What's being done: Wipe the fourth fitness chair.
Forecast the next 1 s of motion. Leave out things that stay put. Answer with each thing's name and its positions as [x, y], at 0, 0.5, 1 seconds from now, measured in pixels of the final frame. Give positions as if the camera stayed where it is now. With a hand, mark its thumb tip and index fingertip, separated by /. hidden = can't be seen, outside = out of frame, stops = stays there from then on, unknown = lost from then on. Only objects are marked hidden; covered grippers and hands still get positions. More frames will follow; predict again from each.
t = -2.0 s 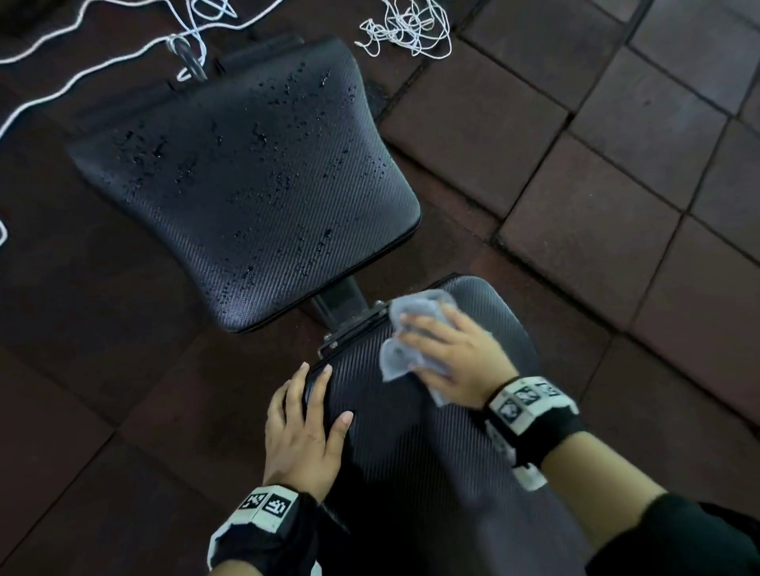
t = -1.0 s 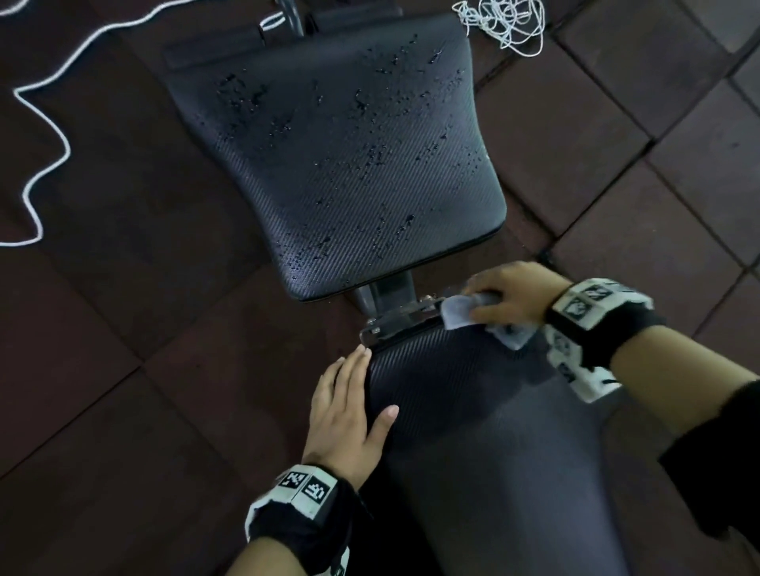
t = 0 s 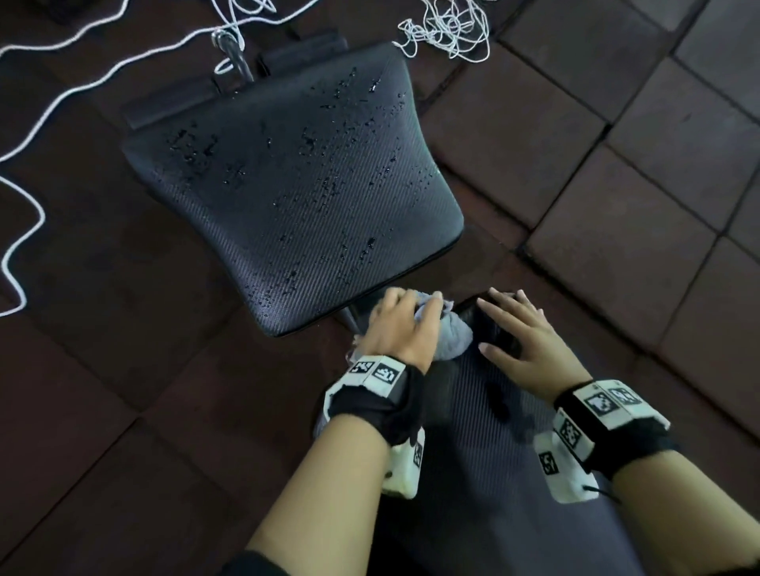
grey cleaning cloth: [430, 327] [379, 363] [345, 382]
left hand: [440, 292]/[434, 312] [397, 367]/[378, 339] [369, 379]/[350, 354]

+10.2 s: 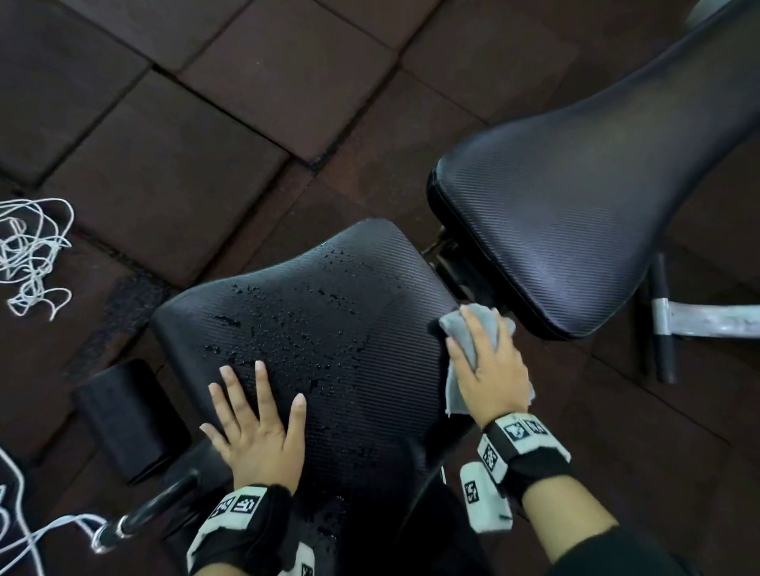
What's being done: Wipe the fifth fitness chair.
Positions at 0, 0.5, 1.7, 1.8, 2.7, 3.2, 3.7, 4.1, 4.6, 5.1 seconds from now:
grey cleaning cloth: [479, 354] [470, 424] [439, 303] [407, 265] [390, 253] [359, 316] [338, 240] [397, 311] [322, 259] [191, 301]
left hand: [299, 402]/[254, 365] [299, 401]/[254, 364] [293, 400]/[249, 364] [275, 395]/[226, 364] [267, 393]/[212, 365] [265, 394]/[208, 366] [267, 394]/[208, 366] [258, 393]/[207, 365] [262, 396]/[206, 373] [268, 473]/[217, 470]
right hand: [449, 342]/[460, 307] [481, 391]/[512, 377] [418, 276]/[422, 250] [386, 237]/[392, 213] [372, 269]/[359, 241] [348, 358]/[315, 336] [304, 272]/[296, 249] [395, 354]/[354, 329] [284, 265]/[273, 256] [152, 313]/[146, 309]

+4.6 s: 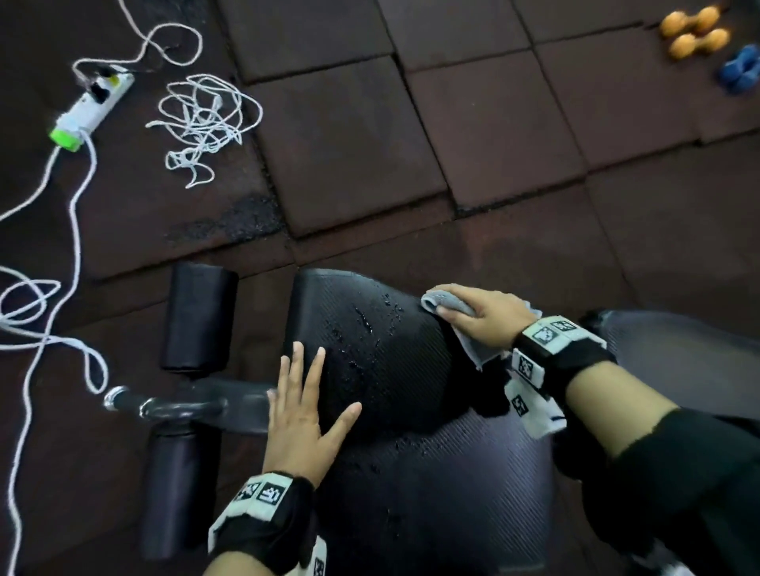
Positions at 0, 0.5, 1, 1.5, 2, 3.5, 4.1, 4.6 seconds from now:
grey cleaning cloth: [471, 327] [345, 283] [339, 292] [390, 352] [312, 356] [427, 412] [439, 438] [321, 448]
left hand: [357, 410]/[321, 351] [315, 477]/[275, 439] [309, 482]/[271, 443] [312, 480]/[274, 442] [312, 479]/[272, 442] [316, 467]/[273, 437] [486, 454]/[439, 408] [339, 423]/[287, 407]
right hand: [438, 309]/[428, 291] [314, 273]/[307, 262] [309, 288]/[295, 271] [399, 393]/[356, 393] [301, 409]/[269, 392] [436, 465]/[386, 438] [496, 372]/[491, 325] [500, 375]/[493, 327]

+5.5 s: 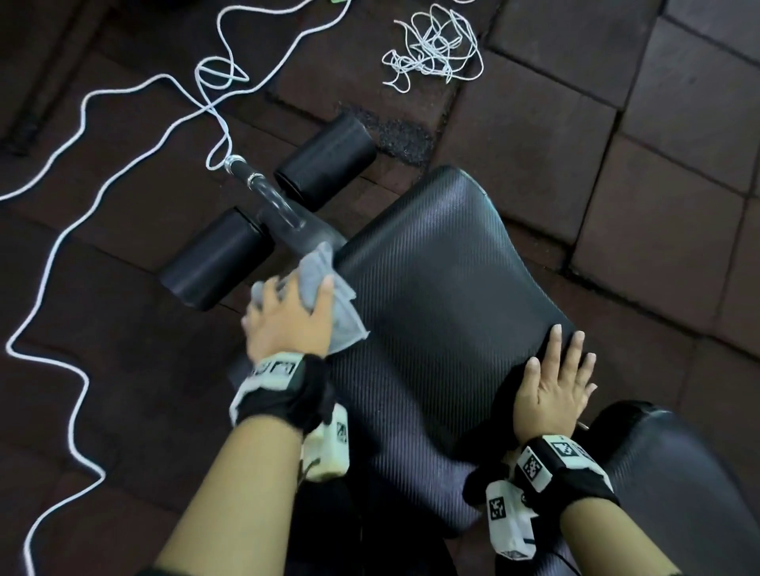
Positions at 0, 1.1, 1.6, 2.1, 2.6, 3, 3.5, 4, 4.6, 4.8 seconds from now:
grey cleaning cloth: [316, 302] [360, 412] [341, 430] [242, 365] [260, 377] [266, 351] [409, 227] [404, 215] [343, 266] [309, 304]
left hand: [329, 281]/[301, 269] [397, 405]/[333, 385] [339, 414]/[299, 426] [227, 337]/[214, 337] [255, 351]/[236, 337] [280, 325]/[269, 303] [431, 217]/[423, 183] [426, 197]/[418, 177] [369, 239]/[351, 230] [325, 279]/[307, 274]
right hand: [537, 361]/[559, 329] [534, 361]/[557, 327] [514, 351]/[544, 316] [513, 350]/[544, 316] [512, 350]/[543, 316] [500, 348]/[540, 316] stops

